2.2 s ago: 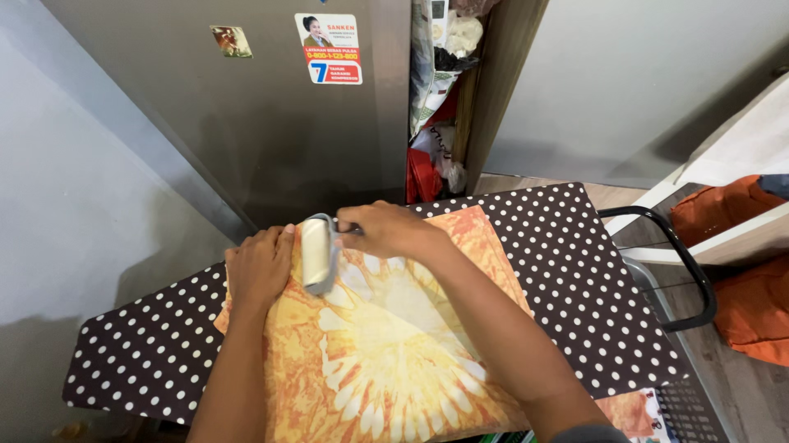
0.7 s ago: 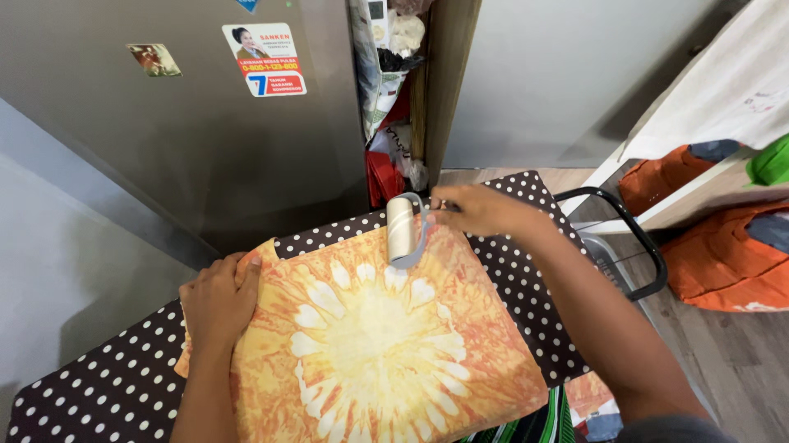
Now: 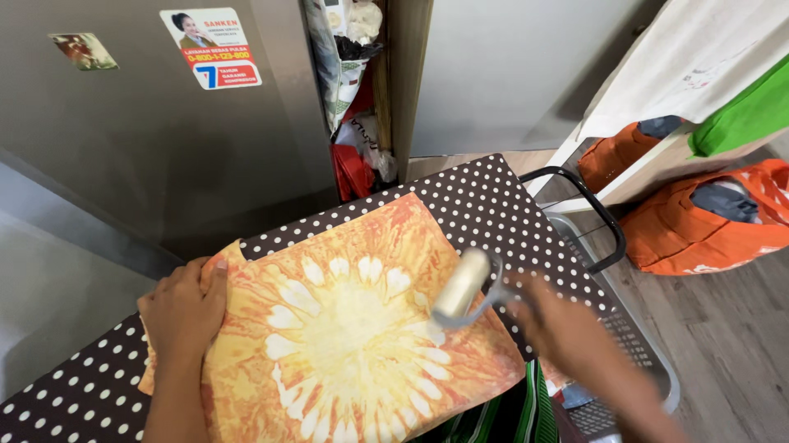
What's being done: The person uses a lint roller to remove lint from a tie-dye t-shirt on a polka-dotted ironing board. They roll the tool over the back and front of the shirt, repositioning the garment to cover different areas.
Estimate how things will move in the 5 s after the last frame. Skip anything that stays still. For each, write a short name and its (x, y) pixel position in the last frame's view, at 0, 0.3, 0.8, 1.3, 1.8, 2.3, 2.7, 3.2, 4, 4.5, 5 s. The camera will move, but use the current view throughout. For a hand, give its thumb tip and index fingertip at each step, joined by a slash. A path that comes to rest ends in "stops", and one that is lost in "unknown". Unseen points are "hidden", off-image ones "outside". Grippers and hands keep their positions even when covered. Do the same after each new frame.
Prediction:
gray lint roller with white roll: (470, 289) (400, 239) (452, 287) (361, 202) (220, 287) (255, 282) (144, 344) (183, 298) (156, 313) (184, 306) (138, 324)
orange tie-dye t-shirt: (345, 330) (345, 330) (345, 330) (345, 330) (345, 330) (319, 340) (316, 336) (309, 327) (311, 331) (308, 334) (303, 334)
left hand: (218, 264)/(207, 264) (217, 264)/(207, 263) (216, 259)/(205, 265) (188, 300)/(156, 266) (163, 373)/(108, 352) (126, 367)/(107, 374) (109, 370)/(90, 375) (126, 382)/(106, 380) (121, 389)/(124, 389) (121, 389)/(124, 392) (119, 393)/(125, 397)
right hand: (507, 308)/(512, 283) (428, 263)/(424, 242) (479, 318)/(476, 289) (389, 214)/(388, 192) (254, 279)/(253, 263) (290, 268)/(283, 257) (184, 329)/(183, 314) (215, 287)/(208, 274) (184, 303)/(169, 288) (214, 295)/(204, 280) (166, 313)/(157, 295)

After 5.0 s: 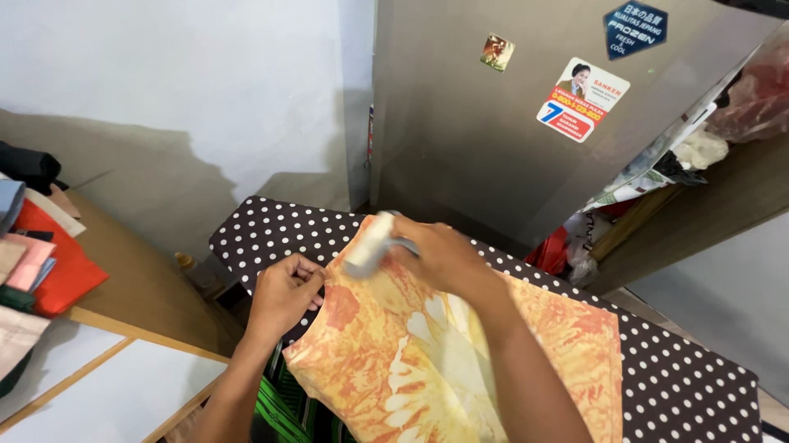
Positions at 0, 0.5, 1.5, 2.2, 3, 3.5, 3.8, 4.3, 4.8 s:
gray lint roller with white roll: (375, 245) (357, 235) (350, 245) (389, 264) (351, 245) (356, 248) (383, 261) (393, 263) (670, 348)
orange tie-dye t-shirt: (450, 348) (453, 349) (453, 349) (453, 349) (453, 349) (452, 352) (452, 351) (454, 360) (452, 373)
left hand: (323, 273)/(321, 278) (322, 274)/(319, 276) (300, 256)/(309, 256) (304, 256)/(310, 257) (305, 256)/(308, 257) (321, 277)/(318, 279) (319, 278)/(317, 281) (321, 269)/(317, 273) (331, 268)/(310, 261)
right hand: (395, 253)/(397, 236) (374, 248)/(378, 230) (364, 257)/(367, 237) (405, 274)/(406, 258) (365, 256)/(369, 236) (373, 255)/(376, 235) (402, 262)/(402, 243) (416, 270)/(414, 247) (690, 371)/(716, 357)

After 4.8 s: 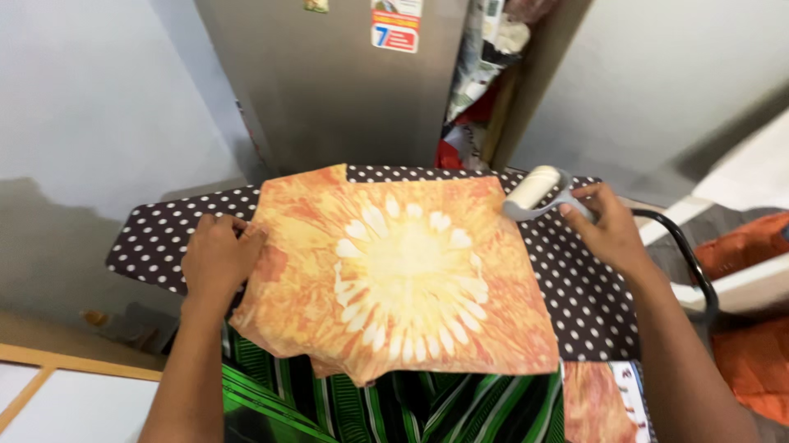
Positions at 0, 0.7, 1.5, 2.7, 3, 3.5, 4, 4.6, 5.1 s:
gray lint roller with white roll: (541, 193) (605, 235) stops
orange tie-dye t-shirt: (394, 273) (431, 296) (493, 250) (577, 300) (409, 333) (343, 282) (339, 289) (336, 282) (336, 282)
left hand: (264, 232)/(242, 234) (306, 180)/(332, 164) (458, 212)/(466, 130) (430, 206)/(454, 222) (251, 197)/(307, 203) (251, 205)/(229, 203) (455, 265)/(450, 219) (457, 279)/(436, 213) (455, 287)/(442, 216)
right hand: (562, 209)/(577, 194) (466, 314)/(478, 268) (413, 257)/(421, 211) (696, 175)/(684, 201) (598, 174)/(569, 168) (477, 222)/(485, 199) (458, 272)/(473, 229) (457, 245)/(475, 209) (458, 244)/(491, 211)

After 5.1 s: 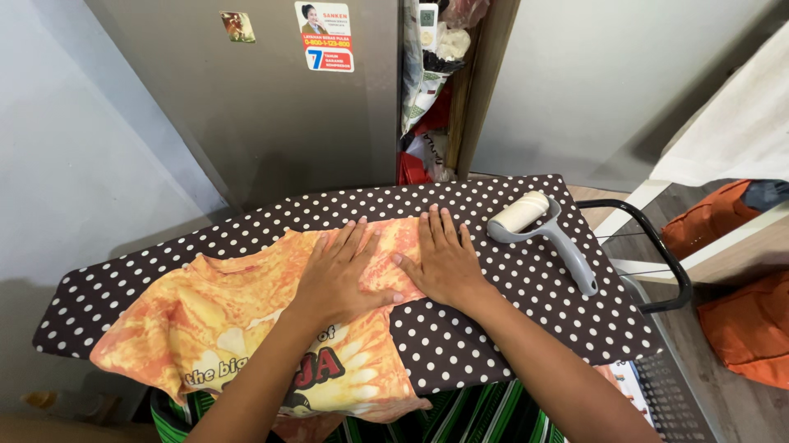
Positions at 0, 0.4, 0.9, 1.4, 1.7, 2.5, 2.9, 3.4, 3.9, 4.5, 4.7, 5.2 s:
gray lint roller with white roll: (528, 218) (519, 218) (458, 232) (409, 231) (359, 245) (416, 227) (358, 216) (385, 213) (412, 210) (434, 209) (381, 212) (438, 206)
left hand: (398, 302)/(373, 232) (399, 296)/(370, 233) (324, 231)/(318, 225) (321, 235)/(313, 232) (318, 224)/(311, 225) (314, 221)/(309, 224) (313, 228)/(310, 230) (318, 230)/(311, 231) (321, 223)/(310, 230) (324, 222)/(311, 231) (327, 227)/(311, 232) (325, 231)/(311, 232)
right hand: (396, 256)/(427, 215) (518, 214)/(548, 197) (484, 222)/(490, 230) (416, 213)/(425, 211) (375, 230)/(386, 222) (424, 211)/(431, 205) (371, 201)/(383, 198) (399, 197)/(411, 197) (424, 193)/(436, 195) (446, 192)/(458, 195) (395, 197)/(409, 201) (447, 190)/(457, 191)

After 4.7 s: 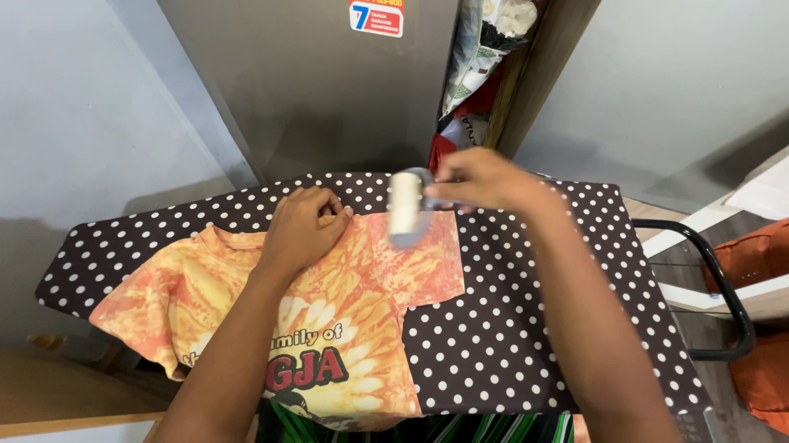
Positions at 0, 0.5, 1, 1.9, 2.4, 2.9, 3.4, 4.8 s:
gray lint roller with white roll: (412, 206) (477, 209) (467, 246) (414, 283) (458, 259) (455, 301) (438, 300) (424, 303)
left hand: (350, 214)/(332, 217) (348, 218)/(332, 217) (352, 214)/(336, 203) (384, 337)/(371, 327) (371, 343)/(355, 336) (349, 236)/(340, 226) (345, 239)/(341, 218) (353, 319)/(337, 305)
right hand: (431, 192)/(444, 197) (492, 193)/(503, 195) (476, 233)/(495, 231) (438, 267)/(444, 255) (490, 265)/(484, 243) (490, 305)/(482, 283) (472, 305)/(458, 282) (455, 309)/(442, 286)

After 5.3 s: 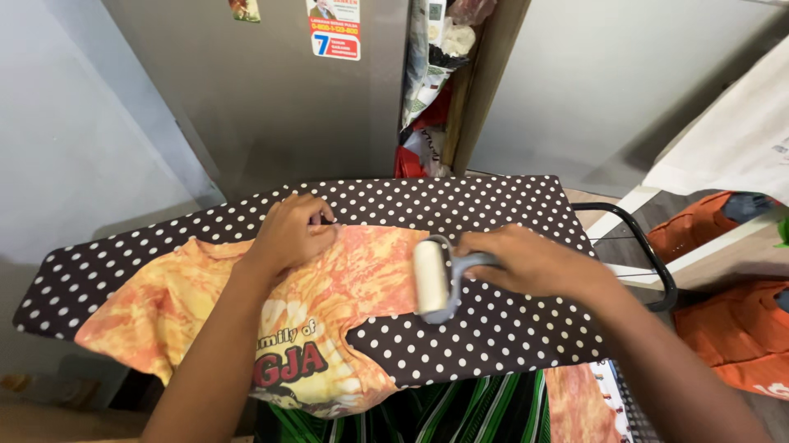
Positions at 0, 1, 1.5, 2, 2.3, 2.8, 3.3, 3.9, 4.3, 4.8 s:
gray lint roller with white roll: (438, 277) (355, 231) (431, 236) (401, 235) (365, 230) (402, 233) (383, 231) (460, 233) (375, 300) (400, 291)
left hand: (332, 230)/(324, 222) (327, 229)/(318, 229) (326, 230)/(318, 231) (323, 235)/(320, 227) (325, 235)/(322, 228) (312, 223)/(316, 213) stops
right hand: (467, 278)/(458, 259) (387, 230)/(377, 215) (454, 235)/(446, 220) (425, 231)/(417, 215) (391, 231)/(384, 215) (425, 231)/(418, 216) (403, 227)/(399, 212) (484, 233)/(475, 215) (403, 291)/(391, 279) (417, 283)/(405, 269)

